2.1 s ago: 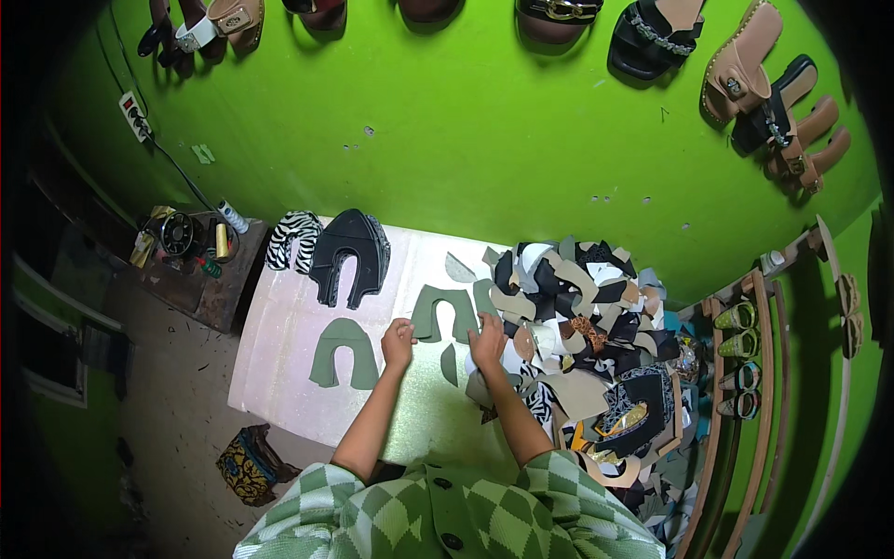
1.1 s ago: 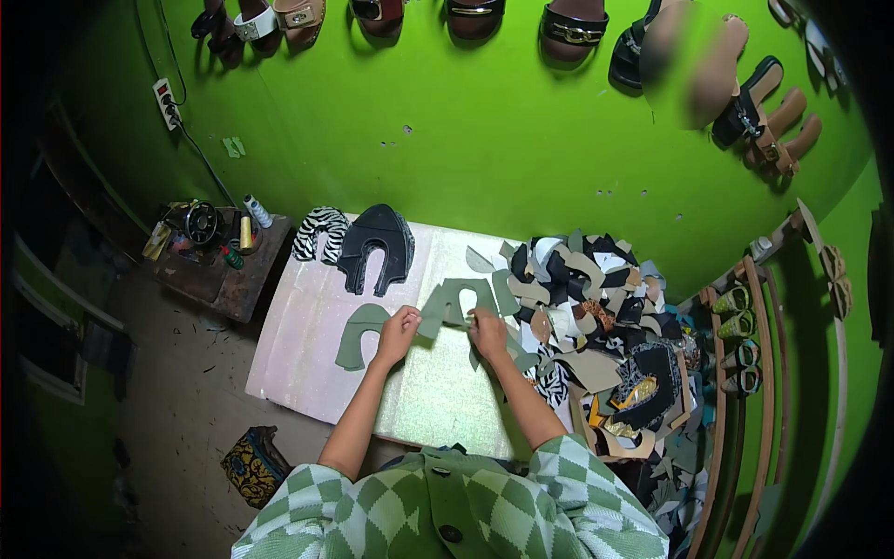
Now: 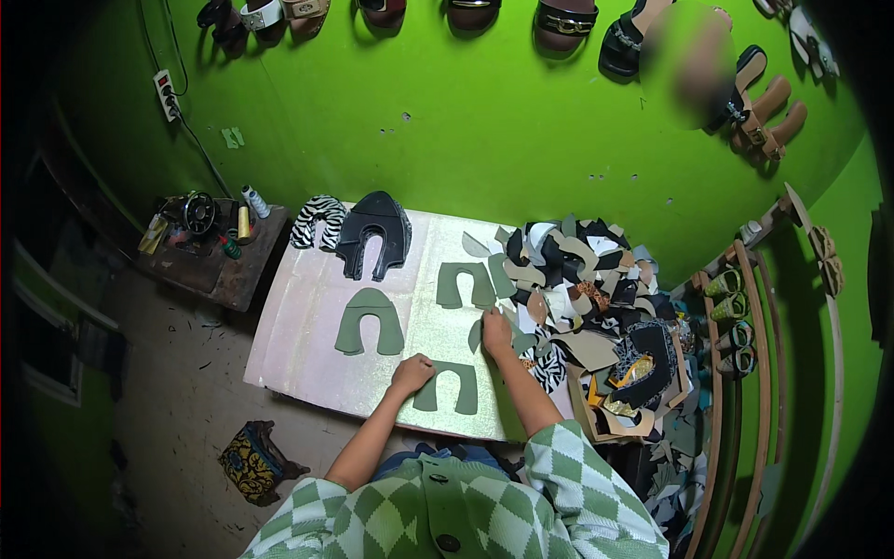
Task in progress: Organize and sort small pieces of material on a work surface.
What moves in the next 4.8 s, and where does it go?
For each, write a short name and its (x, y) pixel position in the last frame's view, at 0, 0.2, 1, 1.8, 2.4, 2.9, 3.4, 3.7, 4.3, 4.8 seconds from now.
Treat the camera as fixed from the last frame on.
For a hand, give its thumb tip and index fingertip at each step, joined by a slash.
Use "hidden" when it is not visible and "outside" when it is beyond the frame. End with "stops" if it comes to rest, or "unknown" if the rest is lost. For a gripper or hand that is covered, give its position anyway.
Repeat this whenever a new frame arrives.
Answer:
green half-moon toe cap: (475, 335) (470, 336) (452, 356) stops
left hand: (435, 370)/(428, 365) (441, 366)/(431, 351) (439, 356)/(435, 354) (431, 364)/(422, 361) (429, 365)/(422, 362) (432, 377)/(438, 366) (433, 387)/(443, 368) (434, 384)/(448, 364) (436, 383)/(449, 365) (427, 366)/(419, 360)
right hand: (487, 322)/(486, 318) (481, 329)/(480, 328) (468, 362)/(472, 358) (467, 367)/(473, 367) (466, 367)/(471, 369) (466, 379)/(462, 368) (463, 387)/(458, 370) (474, 386)/(464, 369) (483, 381)/(471, 368) (465, 369)/(475, 371)

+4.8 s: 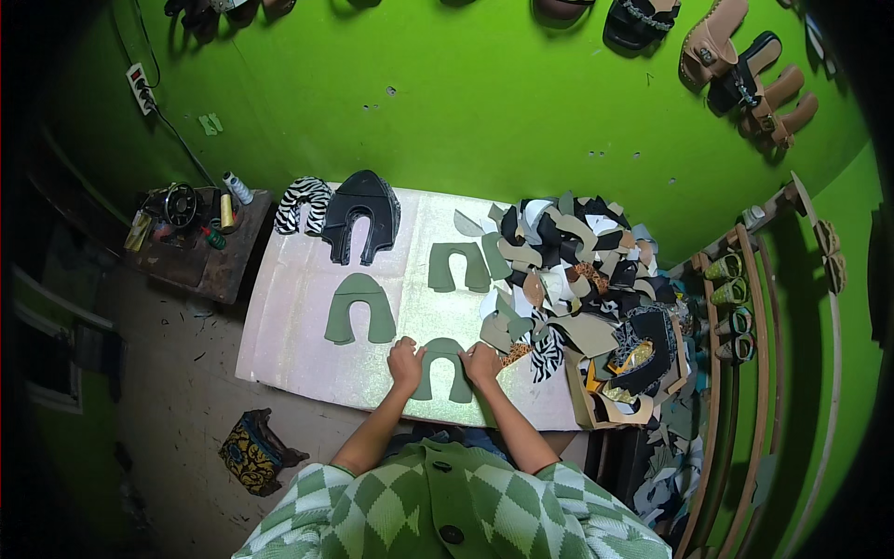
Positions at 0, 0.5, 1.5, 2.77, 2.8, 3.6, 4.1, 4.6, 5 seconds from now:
green U-shaped shoe upper: (441, 354) (438, 351) (360, 294) stops
green half-moon toe cap: (441, 344) (440, 345) (363, 283) stops
green U-shaped shoe upper: (457, 247) (457, 247) (457, 247) (457, 247) (457, 247) (457, 247) (457, 247) (457, 248) (460, 265)
left hand: (422, 351)/(414, 345) (424, 350)/(418, 348) (350, 298)/(345, 297) (364, 321)/(358, 294) unknown
right hand: (461, 353)/(471, 354) (458, 351)/(463, 353) (387, 293)/(390, 295) (373, 318)/(369, 293) (373, 319)/(369, 293) (376, 316)/(371, 290) (476, 288)/(483, 279) (472, 286)/(481, 284) (466, 298)/(474, 297)

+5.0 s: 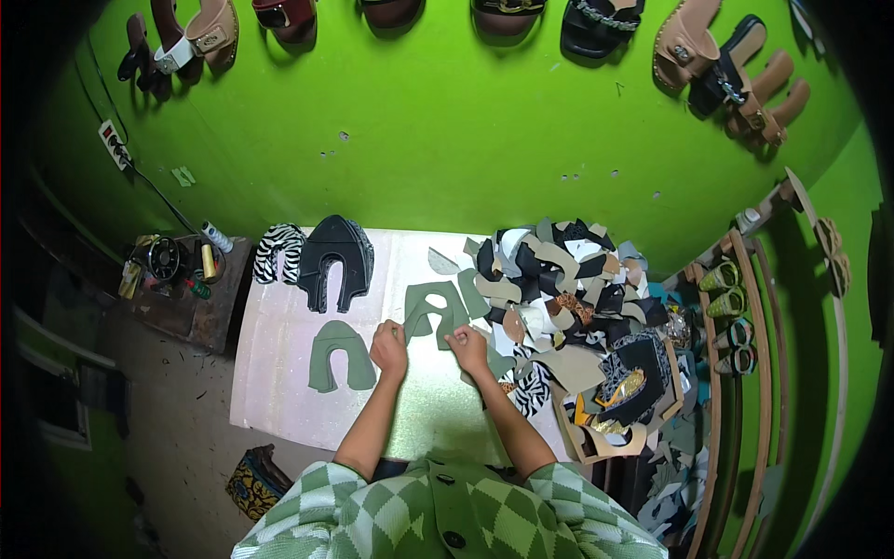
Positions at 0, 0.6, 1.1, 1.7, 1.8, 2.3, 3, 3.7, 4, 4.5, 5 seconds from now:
green U-shaped shoe upper: (434, 307) (432, 382) stops
green half-moon toe cap: hidden hidden hidden hidden hidden hidden hidden (499, 305) (497, 303) (463, 315) (438, 363)
left hand: (400, 328)/(396, 329) (395, 408)/(391, 403) (411, 351)/(408, 340) (426, 320)/(419, 297) (426, 312)/(420, 290) (431, 281)/(443, 260) (432, 263)/(429, 255) (461, 364)/(459, 354) (457, 361)/(456, 356) (436, 308)/(452, 318) (430, 362)/(431, 355)
right hand: (445, 338)/(454, 335) (455, 418)/(468, 408) (466, 342)/(465, 332) (468, 296)/(467, 285) (471, 298)/(469, 288) (504, 281)/(509, 260) (509, 261)/(511, 259) (486, 350)/(490, 338) (486, 344)/(492, 333) (476, 326)/(480, 319) (455, 372)/(461, 354)

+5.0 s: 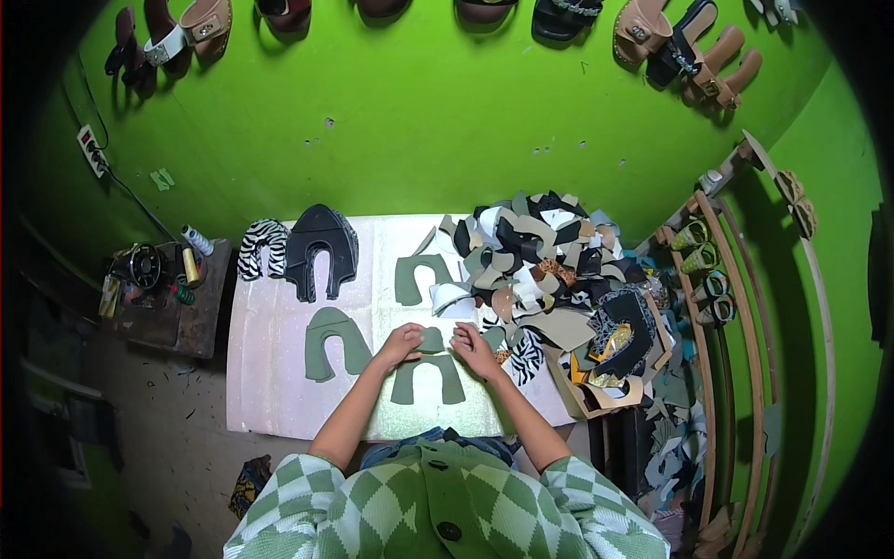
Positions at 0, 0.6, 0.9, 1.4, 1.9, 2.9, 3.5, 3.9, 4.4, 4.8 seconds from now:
green U-shaped shoe upper: (427, 359) (427, 359) (427, 359) (427, 359) (427, 359) (427, 359) (427, 359) (426, 362) (376, 351) (348, 329)
green half-moon toe cap: (432, 340) (419, 332) (425, 350) (424, 348) (424, 350) (423, 348) (423, 348) (425, 353) (379, 338) (356, 315)
white half-moon piece: (450, 296) (450, 296) (450, 296) (450, 296) (450, 296) (450, 296) (450, 296) (450, 296) (450, 296) (422, 256)
left hand: (423, 340)/(423, 334) (405, 335)/(402, 334) (409, 354)/(406, 350) (406, 358)/(404, 354) (403, 359)/(400, 355) (406, 375)/(412, 361) (410, 364)/(407, 358) (408, 365)/(400, 365) (360, 356)/(360, 354) (334, 327)/(337, 327)
right hand: (449, 346)/(452, 328) (434, 343)/(436, 339) (441, 355)/(446, 353) (441, 356)/(449, 354) (442, 357)/(448, 355) (439, 373)/(431, 359) (443, 363)/(446, 357) (442, 363)/(452, 360) (404, 346)/(405, 345) (381, 326)/(382, 325)

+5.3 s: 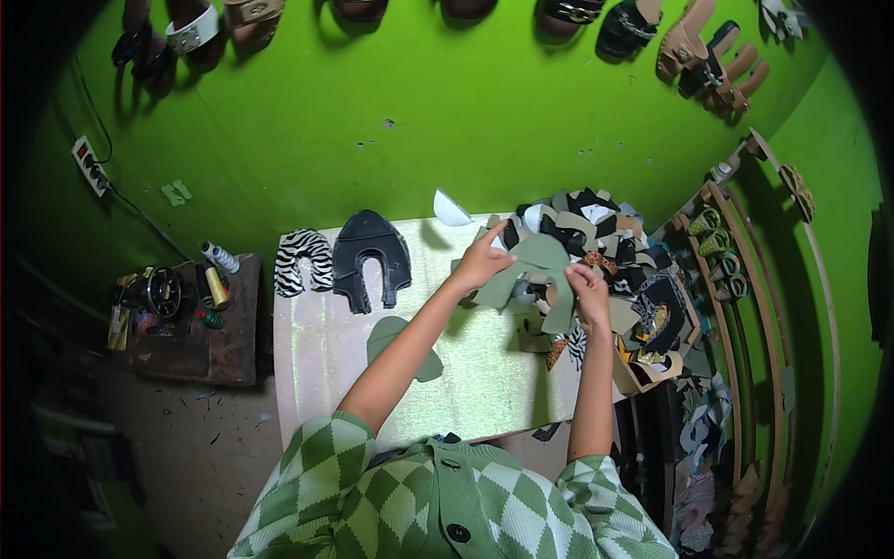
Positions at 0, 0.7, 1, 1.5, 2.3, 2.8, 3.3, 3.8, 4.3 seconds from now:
green U-shaped shoe upper: (535, 266) (501, 276) (495, 228) (515, 208) (395, 343) stops
green half-moon toe cap: (541, 246) (505, 259) (496, 211) (519, 190) (392, 328) stops
white half-moon piece: (450, 210) (437, 257) (431, 278) (422, 314) (422, 314) (422, 314) (422, 314) (417, 319) (445, 319)
left hand: (513, 262)/(506, 228) (479, 276)/(471, 255) (470, 224)/(463, 210) (494, 200)/(490, 199) (377, 350)/(372, 350) (378, 350)/(372, 349) (395, 361)/(386, 341) (405, 367)/(388, 342) (405, 361)/(390, 337)
right hand: (567, 273)/(566, 270) (533, 274)/(534, 265) (532, 227)/(533, 213) (548, 214)/(549, 204) (414, 336)/(418, 333) (416, 334)/(421, 334) (414, 353)/(404, 336) (425, 327)/(412, 311) (460, 319)/(458, 317)

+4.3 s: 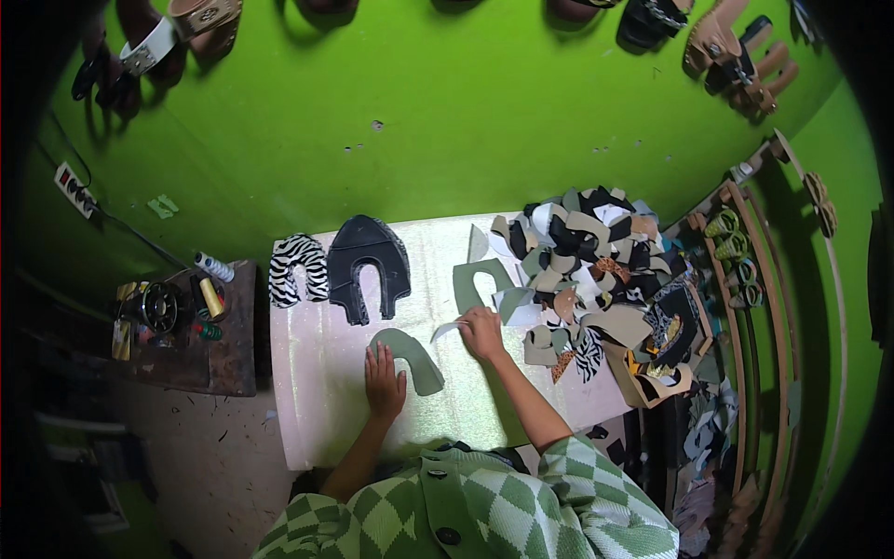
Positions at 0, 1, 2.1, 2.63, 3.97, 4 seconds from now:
green U-shaped shoe upper: (481, 266) (481, 269) (481, 290) (487, 366) stops
green half-moon toe cap: hidden hidden hidden (503, 302) (480, 354) (480, 354)
left hand: (405, 373)/(389, 348) (456, 280)/(449, 273) (455, 296)/(452, 294) (459, 376)/(452, 367) (466, 363)/(463, 363) (465, 363)/(462, 363)
right hand: (463, 327)/(461, 325) (505, 279)/(506, 273) (512, 306)/(514, 301) (514, 322)/(513, 315) (498, 355)/(501, 354) (498, 355)/(502, 354)

